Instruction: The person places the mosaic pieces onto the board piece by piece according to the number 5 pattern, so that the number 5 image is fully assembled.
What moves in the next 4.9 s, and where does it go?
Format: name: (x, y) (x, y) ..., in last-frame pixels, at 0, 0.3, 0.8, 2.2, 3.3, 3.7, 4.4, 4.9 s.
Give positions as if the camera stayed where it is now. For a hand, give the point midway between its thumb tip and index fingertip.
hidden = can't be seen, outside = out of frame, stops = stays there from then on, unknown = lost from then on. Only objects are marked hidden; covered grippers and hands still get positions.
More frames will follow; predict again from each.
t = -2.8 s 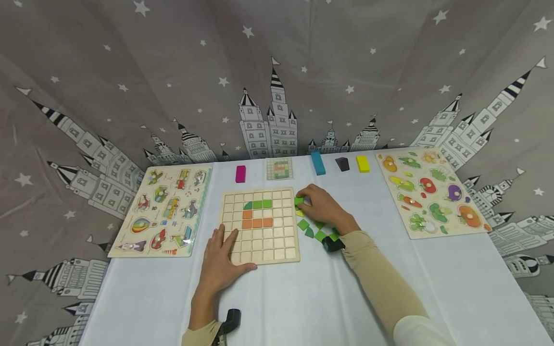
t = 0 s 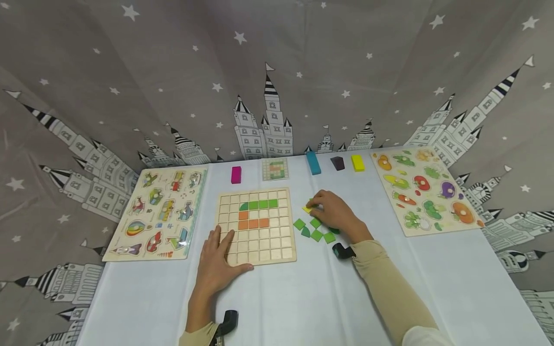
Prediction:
yellow quarter-circle tile: (307, 209) (307, 208) (306, 204) (298, 203) (287, 210) (275, 219) stops
right hand: (298, 209) (295, 208) (291, 205) (285, 202) (274, 210) (262, 219) (261, 222) (264, 229)

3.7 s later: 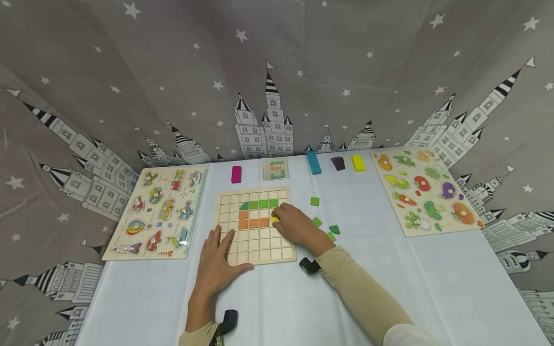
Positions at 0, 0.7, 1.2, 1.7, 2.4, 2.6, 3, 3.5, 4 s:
green square tile: (317, 235) (317, 235) (317, 235) (317, 235) (317, 235) (317, 235) (293, 233) (275, 233) (274, 231)
right hand: (262, 219) (261, 222) (265, 228) (303, 230) (305, 236) (304, 235) (281, 234) (262, 234) (262, 234)

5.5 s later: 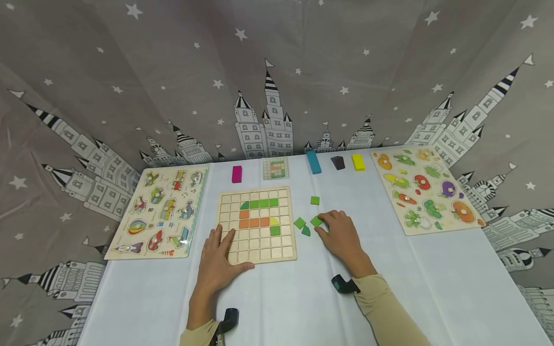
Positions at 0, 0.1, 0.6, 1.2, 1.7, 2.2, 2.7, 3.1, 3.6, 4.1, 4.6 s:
green square tile: (316, 221) (317, 221) (316, 222) (296, 232) (278, 241) stops
right hand: (307, 222) (307, 221) (305, 221) (285, 233) (268, 243) (263, 244) (264, 243) (264, 244) (265, 245) (269, 245) (298, 237)

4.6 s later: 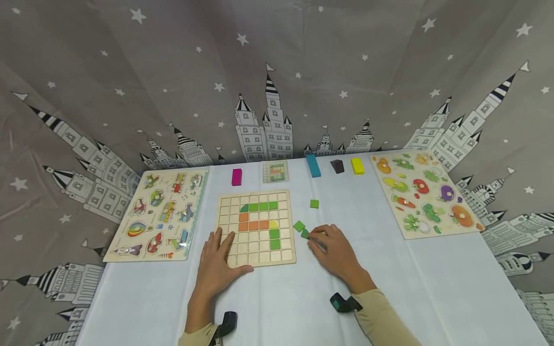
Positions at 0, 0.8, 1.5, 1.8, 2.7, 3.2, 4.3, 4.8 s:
dark green quarter-circle tile: (334, 231) (334, 231) (334, 231) (334, 231) (334, 231) (336, 231) (296, 247) (273, 257)
right hand: (297, 239) (316, 245) (312, 246) (308, 246) (323, 229) (324, 229) (283, 247) (263, 258)

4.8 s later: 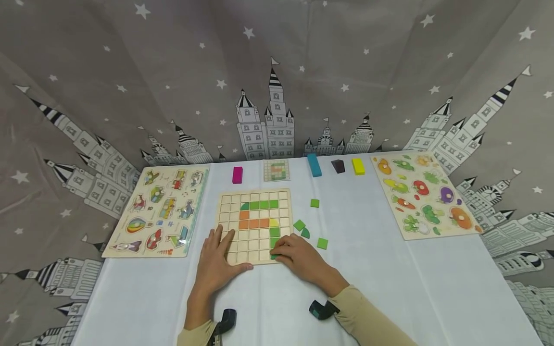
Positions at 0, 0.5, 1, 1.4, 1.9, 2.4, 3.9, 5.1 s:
green square tile: (322, 243) (322, 243) (322, 243) (322, 243) (322, 243) hidden (322, 242) (263, 255)
right hand: (263, 256) (262, 255) (262, 255) (262, 255) (262, 255) (281, 244) (307, 241) (247, 256)

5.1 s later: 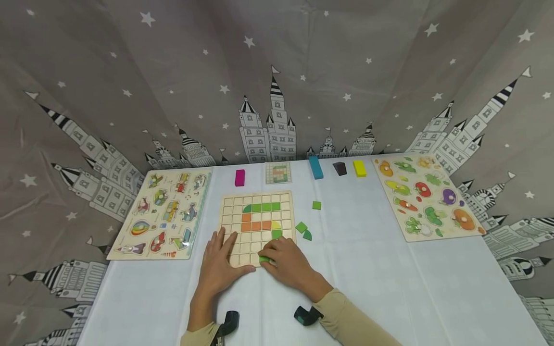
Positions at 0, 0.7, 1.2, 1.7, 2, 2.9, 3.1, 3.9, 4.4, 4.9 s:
green square tile: (317, 205) (317, 205) (317, 205) (317, 205) (317, 205) (317, 205) (317, 205) (317, 204) (315, 205) (304, 213)
right hand: (249, 258) (250, 258) (252, 258) (253, 258) (254, 258) (256, 257) (269, 246) (305, 203) (304, 205) (290, 213)

